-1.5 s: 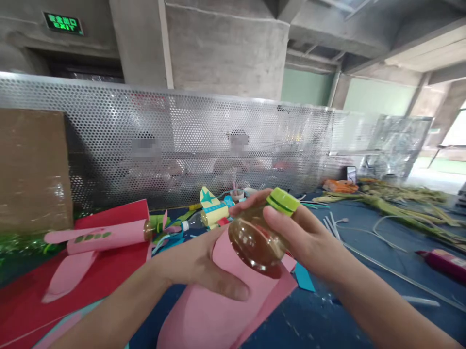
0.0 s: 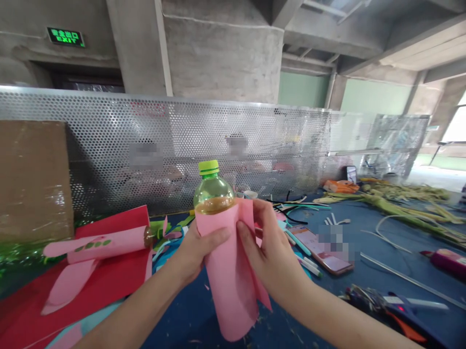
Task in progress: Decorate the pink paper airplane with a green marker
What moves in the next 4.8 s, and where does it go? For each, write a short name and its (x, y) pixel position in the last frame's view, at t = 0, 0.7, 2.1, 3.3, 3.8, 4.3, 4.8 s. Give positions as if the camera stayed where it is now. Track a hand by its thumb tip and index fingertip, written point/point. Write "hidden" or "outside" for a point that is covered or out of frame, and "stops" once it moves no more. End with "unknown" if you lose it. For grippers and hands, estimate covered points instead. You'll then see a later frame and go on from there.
plastic bottle with green cap: (215, 202) (209, 200) (206, 203) (194, 193) (194, 193) (179, 186) (194, 195)
pink paper sheet: (230, 269) (232, 260) (238, 262) (229, 257) (227, 257) (214, 242) (217, 250)
left hand: (232, 229)/(232, 213) (234, 227)/(227, 204) (237, 224)/(225, 202) (222, 211)/(216, 205) (222, 210)/(214, 201) (208, 202)/(202, 194) (224, 213)/(211, 200)
right hand: (243, 224)/(242, 210) (243, 227)/(235, 223) (242, 221)/(242, 226) (226, 228)/(222, 204) (233, 230)/(237, 199) (223, 237)/(219, 215) (221, 245)/(218, 203)

